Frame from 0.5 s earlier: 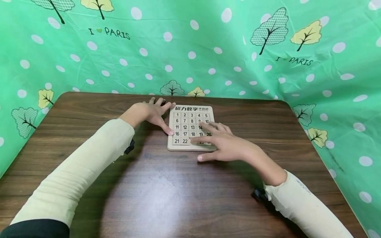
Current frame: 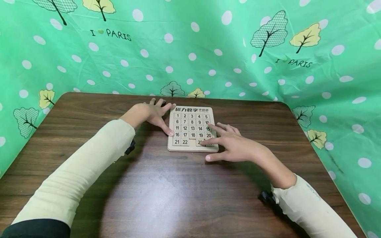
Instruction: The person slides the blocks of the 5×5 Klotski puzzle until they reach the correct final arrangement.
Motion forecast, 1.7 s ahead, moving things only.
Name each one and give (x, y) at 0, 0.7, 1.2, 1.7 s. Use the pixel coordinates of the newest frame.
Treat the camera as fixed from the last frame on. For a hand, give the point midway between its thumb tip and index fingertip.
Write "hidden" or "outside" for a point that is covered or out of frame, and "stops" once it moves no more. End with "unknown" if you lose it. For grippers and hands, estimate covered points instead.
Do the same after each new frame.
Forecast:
wooden number tile 23: (201, 143) (193, 142) stops
wooden number tile 24: hidden (209, 143) (207, 143) (201, 142)
right hand: (209, 152) (212, 151) (219, 151) (213, 151)

